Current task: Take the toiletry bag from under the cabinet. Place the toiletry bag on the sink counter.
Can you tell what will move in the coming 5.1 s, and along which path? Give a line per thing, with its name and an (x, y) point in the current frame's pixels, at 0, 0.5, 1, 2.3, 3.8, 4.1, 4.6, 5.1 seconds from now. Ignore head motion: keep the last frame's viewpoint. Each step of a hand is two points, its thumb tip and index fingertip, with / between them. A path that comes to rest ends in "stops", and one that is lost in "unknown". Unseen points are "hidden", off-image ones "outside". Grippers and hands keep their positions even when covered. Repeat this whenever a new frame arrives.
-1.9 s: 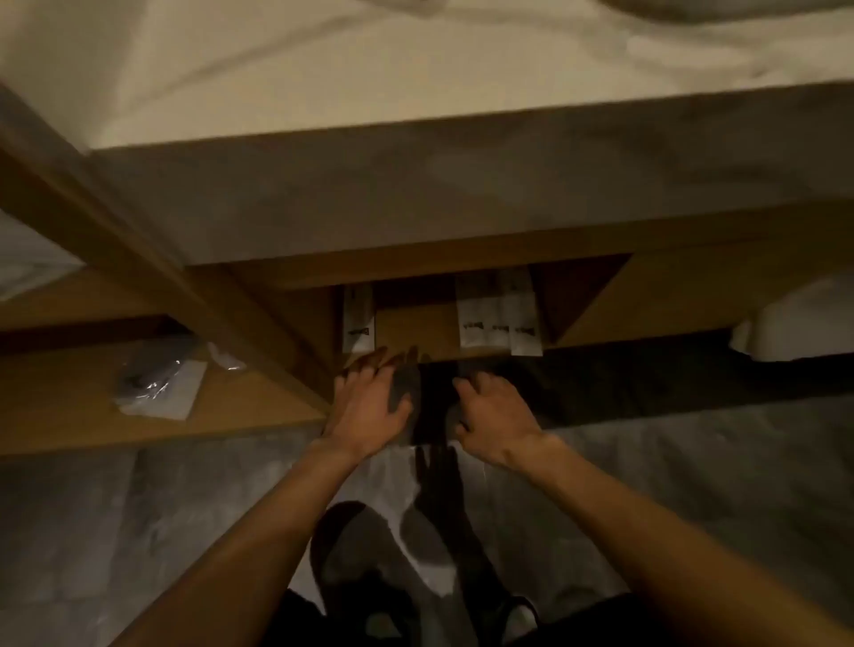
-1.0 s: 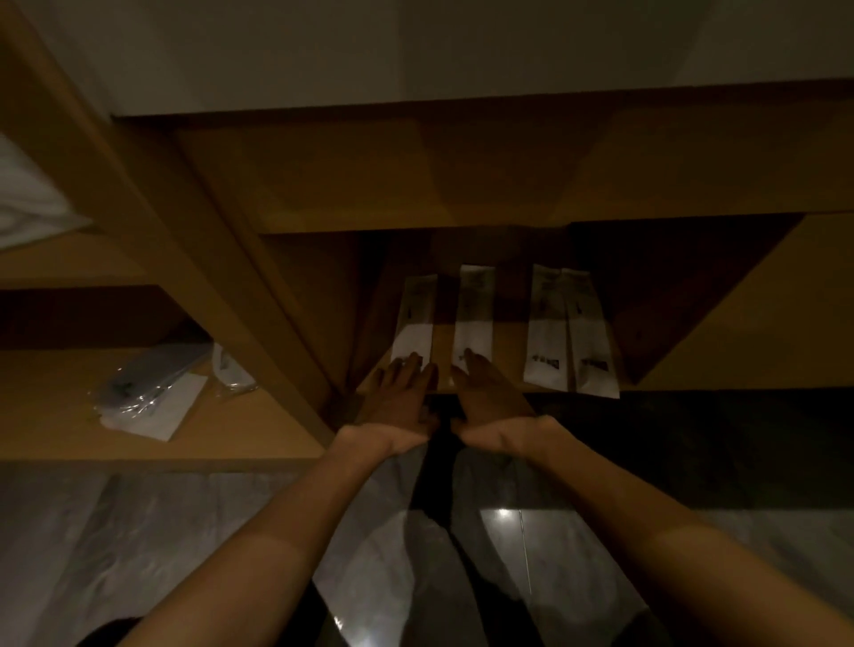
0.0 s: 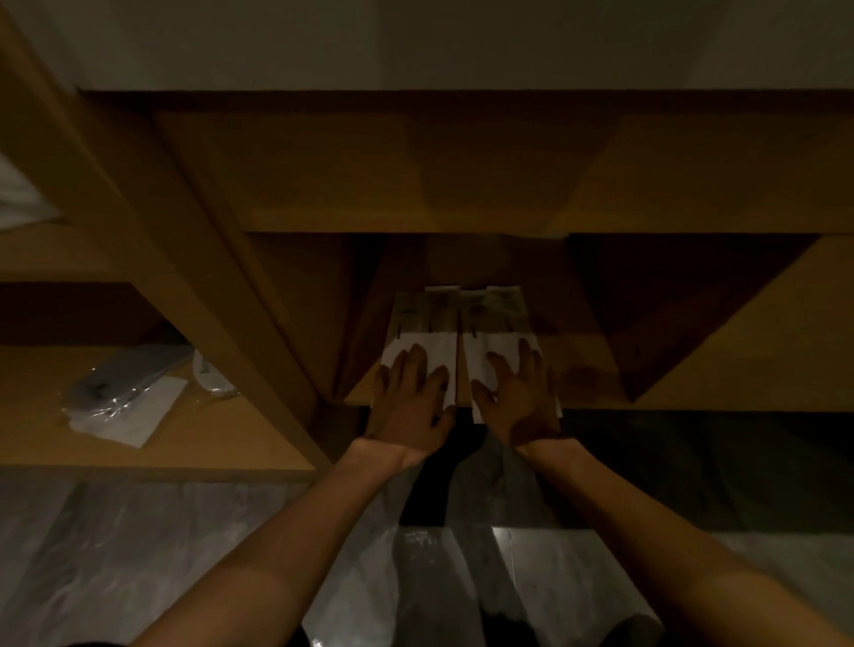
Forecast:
white comb packet: (402, 347) (391, 353) (390, 362) (385, 374) hidden hidden outside outside
white toothbrush packet: (440, 347) (435, 349) (430, 355) (415, 357) hidden hidden outside outside
white toothbrush packet: (478, 348) (477, 356) (477, 365) (477, 376) hidden hidden outside outside
white toothbrush packet: (515, 345) (503, 344) (521, 356) (513, 369) hidden outside outside (474, 21)
left hand: (455, 405)/(443, 365) (447, 397)/(429, 361) (450, 404)/(440, 359) (404, 419)/(424, 359) unknown
right hand: (474, 379)/(492, 345) (482, 385)/(504, 337) (490, 422)/(491, 359) (507, 417)/(501, 369) unknown

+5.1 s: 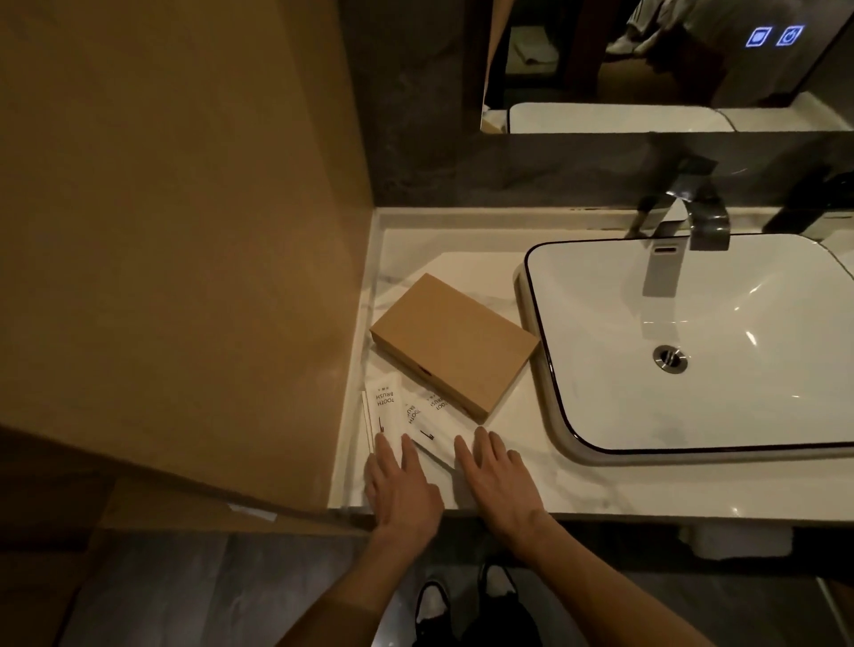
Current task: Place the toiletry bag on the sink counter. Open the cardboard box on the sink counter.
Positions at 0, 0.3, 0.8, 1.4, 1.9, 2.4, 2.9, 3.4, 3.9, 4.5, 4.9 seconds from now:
brown cardboard box with orange lining: (454, 345) (454, 345) (454, 345) (453, 335) (451, 314) (459, 307) (462, 302) (463, 303) (464, 302) (466, 291) (467, 289)
white comb packet: (372, 434) (377, 438) (386, 447) (396, 457) stops
white toothbrush packet: (391, 440) (400, 430) (401, 433) (411, 449) stops
left hand: (430, 479)/(403, 430) (443, 465)/(418, 420) (443, 449)/(418, 404) (459, 388)/(453, 337) (471, 353)/(457, 311) (444, 338)/(441, 295) (461, 329)/(449, 290) (451, 331)/(444, 290) (450, 333)/(443, 289) (426, 309)/(438, 281) (436, 287)/(437, 261)
right hand: (474, 491)/(459, 432) (455, 501)/(457, 445) (450, 467)/(453, 438) (482, 416)/(481, 382) (479, 361)/(480, 333) (476, 336)/(473, 308) (474, 328)/(472, 297) (454, 324)/(458, 298) (457, 320)/(457, 293) (462, 318)/(458, 301) (471, 332)/(461, 270)

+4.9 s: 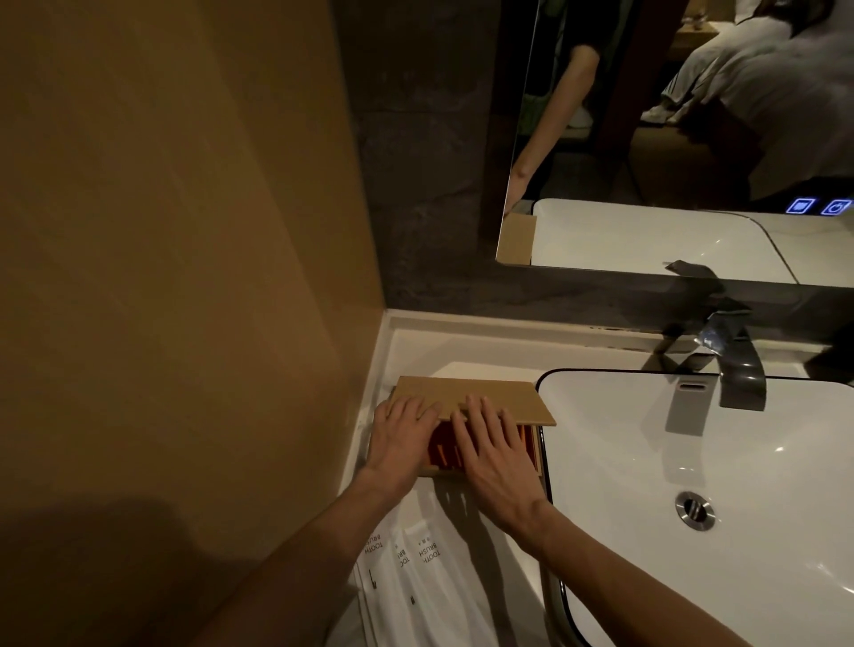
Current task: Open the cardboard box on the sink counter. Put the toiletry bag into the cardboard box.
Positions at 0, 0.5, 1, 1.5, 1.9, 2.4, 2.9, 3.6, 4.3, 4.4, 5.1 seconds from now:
brown cardboard box with orange lining: (470, 424) (461, 419) (468, 409) (466, 398) (469, 397) (466, 390) stops
white comb packet: (372, 629) (372, 629) (372, 629) (372, 629) (372, 629) (372, 629) (372, 629) (372, 629) (376, 617) (380, 615) (380, 596)
white toothbrush packet: (384, 600) (384, 600) (384, 600) (384, 600) (384, 600) (384, 600) (384, 600) (384, 600) (414, 574) (427, 566) (451, 551)
left hand: (435, 428)/(439, 397) (424, 420)/(419, 374) (420, 481)/(417, 438) (421, 499)/(419, 448) (419, 500)/(419, 448) (414, 511)/(416, 456) (395, 578)/(394, 515) outside/(373, 610) outside/(388, 623) outside/(392, 619) (423, 636)/(390, 578)
right hand: (470, 480)/(463, 411) (456, 449)/(464, 365) (460, 400)/(460, 329) (463, 377)/(458, 304) (466, 369)/(460, 302) (439, 432)/(437, 375) (445, 530)/(437, 475) outside/(409, 610) (431, 629)/(445, 600) (445, 620)/(457, 595) (458, 627)/(475, 584)

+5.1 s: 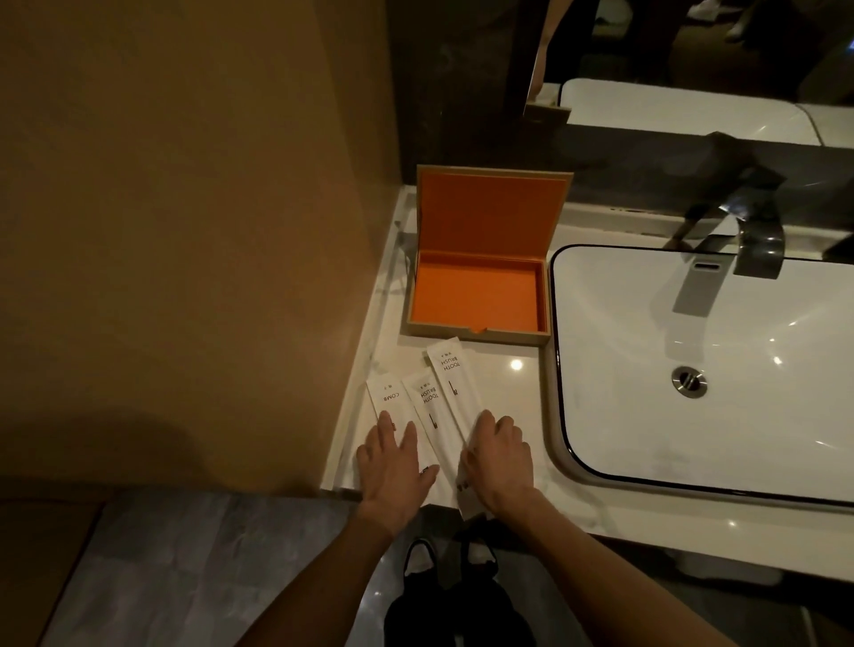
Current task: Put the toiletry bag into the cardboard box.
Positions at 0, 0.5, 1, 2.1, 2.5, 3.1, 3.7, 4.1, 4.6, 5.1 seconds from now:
white comb packet: (398, 427) (399, 423) (401, 425) (480, 315) (474, 311) (466, 306) (481, 309) (485, 311) (484, 312) (480, 304)
white toothbrush packet: (462, 399) (464, 403) (447, 392) (495, 281) (477, 283) stops
left hand: (435, 458)/(406, 416) (412, 446)/(374, 416) (409, 434)/(405, 432) (496, 332)/(492, 330) unknown
right hand: (466, 453)/(482, 423) (478, 462)/(488, 431) (467, 448)/(471, 415) (514, 312)/(522, 292) (512, 307)/(507, 281) (497, 304)/(499, 280) (498, 328)/(494, 288) (504, 323)/(500, 282) (486, 320)/(494, 269) (481, 322)/(492, 281)

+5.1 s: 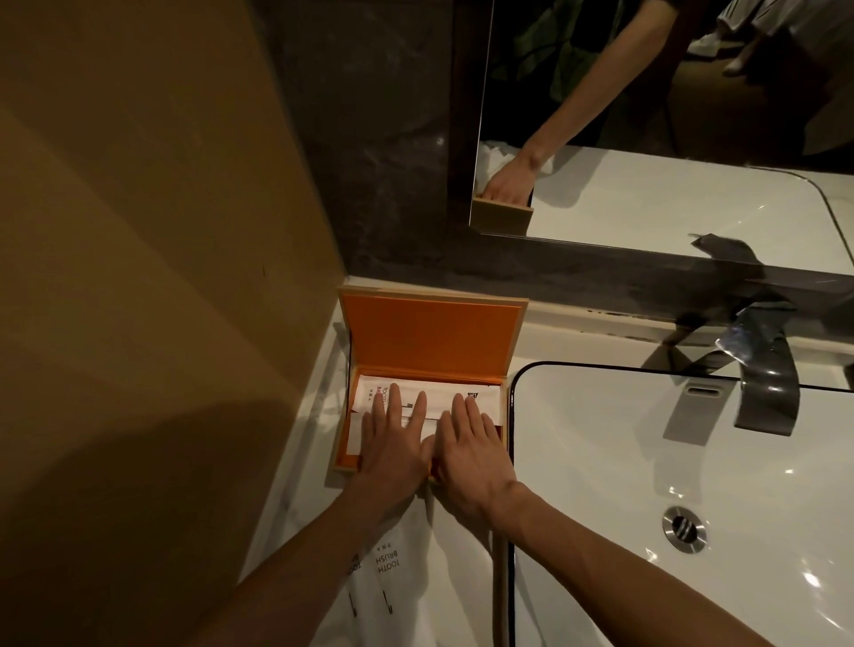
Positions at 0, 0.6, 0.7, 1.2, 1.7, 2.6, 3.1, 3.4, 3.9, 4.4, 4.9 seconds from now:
white toothbrush packet: (358, 607) (358, 607) (358, 607) (358, 607) (352, 645) outside outside outside outside (337, 631) (404, 502)
white toothbrush packet: (392, 604) (392, 604) (392, 604) (392, 604) (406, 616) (411, 608) (413, 604) (412, 616) (420, 610) (424, 562) (437, 444)
left hand: (436, 429)/(420, 385) (430, 437)/(420, 392) (424, 437)/(418, 396) (391, 509)/(405, 477) outside/(394, 591) outside/(361, 606) outside/(368, 611) outside outside/(349, 620) (334, 630)/(352, 614) (403, 494)/(433, 471)
right hand: (424, 463)/(441, 405) (431, 459)/(443, 405) (429, 464)/(437, 413) (422, 531)/(419, 491) outside/(422, 621) outside/(405, 641) outside/(434, 614) outside/(432, 627) outside/(426, 594) (437, 634)/(441, 565) (465, 480)/(460, 448)

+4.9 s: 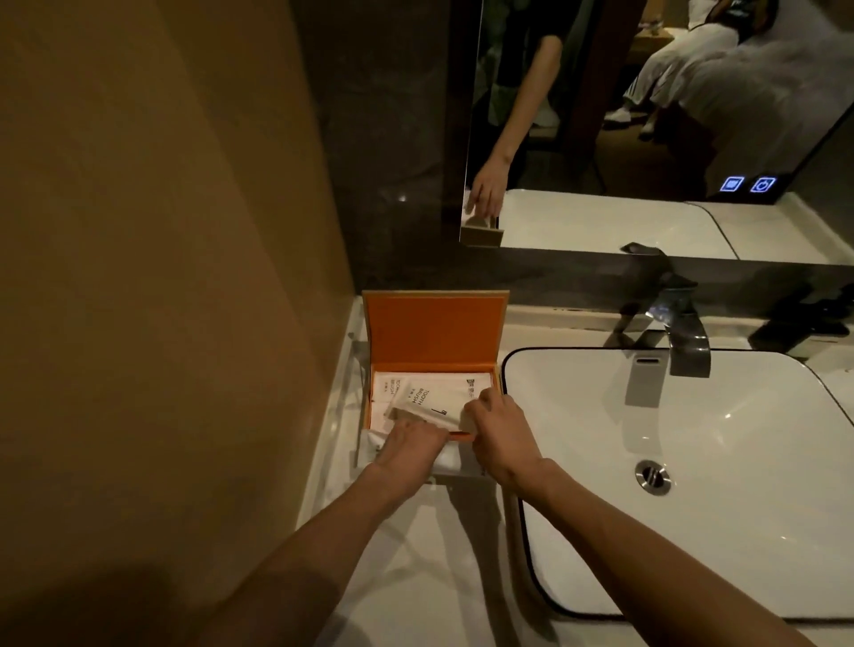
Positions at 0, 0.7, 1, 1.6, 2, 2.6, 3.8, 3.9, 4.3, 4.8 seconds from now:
white toothbrush packet: (430, 455) (435, 420) (430, 417) (435, 418) (435, 420) (434, 422) (429, 420) (425, 421) stops
white toothbrush packet: (450, 411) (449, 379) (439, 383) (443, 387) (440, 387) (439, 386) (435, 390) (434, 388) (431, 395) (431, 395)
left hand: (428, 450)/(449, 432) (441, 424)/(447, 397) (431, 426)/(427, 394) (446, 418)/(435, 380) (446, 419)/(427, 378) (444, 444)/(426, 417) (426, 427)/(415, 392) (418, 433)/(411, 400) (399, 457)/(391, 421) (391, 456)/(375, 421)
right hand: (477, 430)/(469, 408) (462, 404)/(455, 378) (453, 404)/(447, 385) (447, 432)/(443, 381) (448, 433)/(444, 380) (442, 433)/(442, 384) (441, 436)/(432, 393) (442, 438)/(428, 394) (440, 461)/(422, 420) (436, 421)/(421, 375)

